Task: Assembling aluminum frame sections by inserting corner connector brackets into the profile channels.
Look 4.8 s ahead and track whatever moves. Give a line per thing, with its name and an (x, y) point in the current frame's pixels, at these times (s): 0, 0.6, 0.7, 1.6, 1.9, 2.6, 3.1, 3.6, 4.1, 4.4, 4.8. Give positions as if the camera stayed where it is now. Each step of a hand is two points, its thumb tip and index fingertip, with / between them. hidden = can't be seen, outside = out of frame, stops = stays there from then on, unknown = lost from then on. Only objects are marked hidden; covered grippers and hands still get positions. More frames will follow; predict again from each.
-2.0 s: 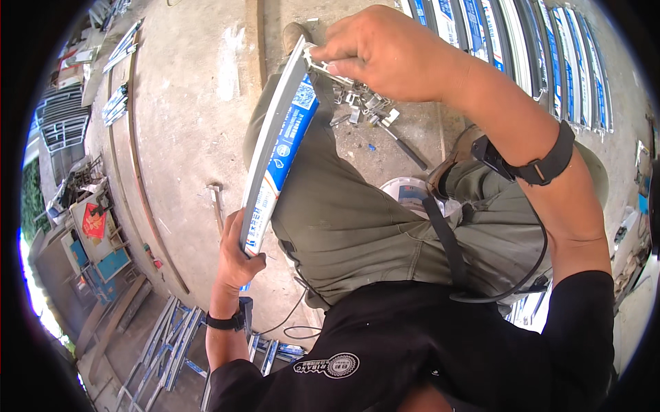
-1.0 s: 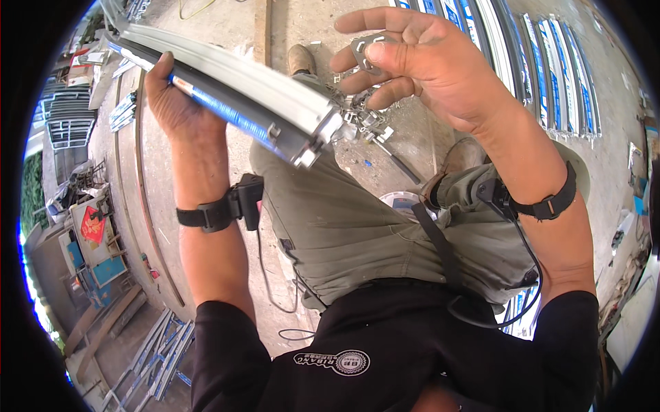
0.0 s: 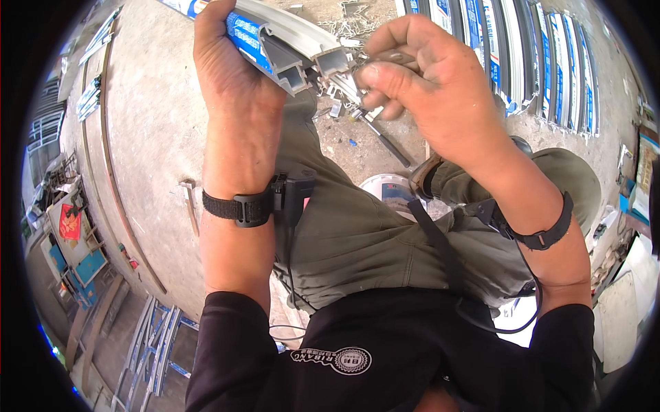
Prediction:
aluminum profile with blue film: (270, 36) (241, 44) (242, 43) (234, 48) (233, 48) (234, 50) (232, 50) (227, 52) (177, 103) (197, 76) (207, 54)
flat metal corner plate: (376, 66) (358, 49) (353, 49) (324, 56) (320, 58) (322, 63) (313, 65) (296, 76) (236, 137) (272, 92) (254, 58)
ribbed L-shaped corner bracket: hidden hidden hidden hidden hidden hidden hidden hidden hidden (377, 101) (365, 91)
left hand: outside (194, 16)/(209, 5) (193, 17)/(208, 5) (185, 22)/(210, 9) (187, 21)/(213, 6) (187, 21)/(213, 8) (183, 24)/(204, 14) (177, 31)/(196, 18) (191, 45)/(212, 39) (165, 50)/(186, 40) (165, 45)/(192, 30)
right hand: (369, 67)/(370, 52) (362, 56)/(348, 49) (358, 52)/(347, 47) (349, 52)/(335, 47) (339, 61)/(330, 57) (343, 60)/(333, 43) (326, 71)/(328, 54) (339, 36)/(336, 28) (362, 117)/(366, 104) (377, 107)/(378, 96) outside

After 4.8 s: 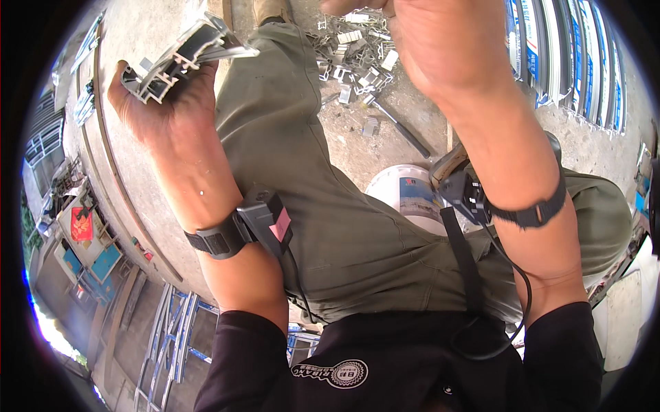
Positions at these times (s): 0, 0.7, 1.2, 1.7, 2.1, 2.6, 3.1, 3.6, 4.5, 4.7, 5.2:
aluminum profile with blue film: (175, 60) (176, 62) (162, 71) (159, 70) (162, 66) (167, 57) (146, 99) (174, 68) (186, 62) stops
flat metal corner plate: (235, 53) (246, 45) (256, 37) (242, 37) (233, 37) (222, 37) (223, 77) (263, 59) hidden hidden hidden
ribbed L-shaped corner bracket: (379, 80) (191, 53) (212, 61) (225, 48) (206, 53) (128, 82) (117, 129) (153, 85) (218, 65) (207, 67) (223, 70)
wide ribbed L-shaped corner bracket: hidden hidden hidden hidden hidden hidden (389, 69) (379, 71) (279, 102) (280, 96) (283, 110)
left hand: (120, 65)/(154, 35) (119, 74)/(156, 35) (101, 82)/(138, 32) (95, 82)/(130, 30) (105, 74)/(135, 31) (101, 76)/(124, 33) (97, 100)/(118, 67) (106, 76)/(135, 36) (128, 49)/(152, 18) (123, 56)/(148, 22) (136, 46)/(155, 23)
right hand: outside (128, 95)/(157, 30) (166, 144)/(175, 73) (207, 118)/(214, 61) (243, 56)/outside (415, 41)/(420, 20) (386, 76)/(390, 58) outside (325, 104)/(301, 88) (309, 106)/(281, 88) (354, 107)/(316, 98)

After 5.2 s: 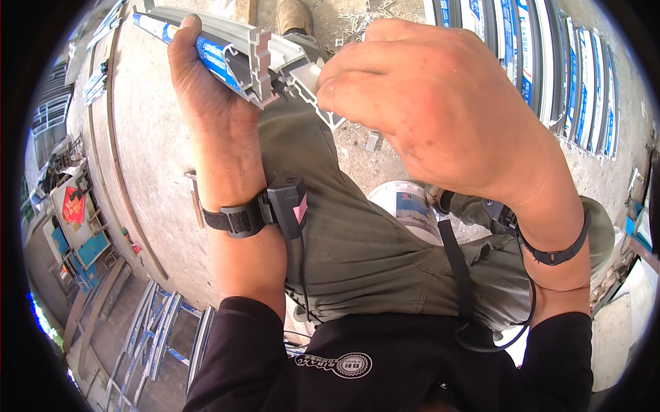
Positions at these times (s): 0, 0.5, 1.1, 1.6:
ribbed L-shaped corner bracket: (260, 66) (269, 79) (260, 89) (262, 82)
wide ribbed L-shaped corner bracket: (322, 101) (322, 106) (309, 110) (320, 95)
left hand: (188, 24)/(208, 9) (208, 15)/(230, 7) (208, 25)/(235, 15) (212, 19)/(240, 10)
right hand: (377, 107)/(349, 96) (342, 98)/(330, 71) (316, 135)/(312, 73) (323, 118)/(319, 84)

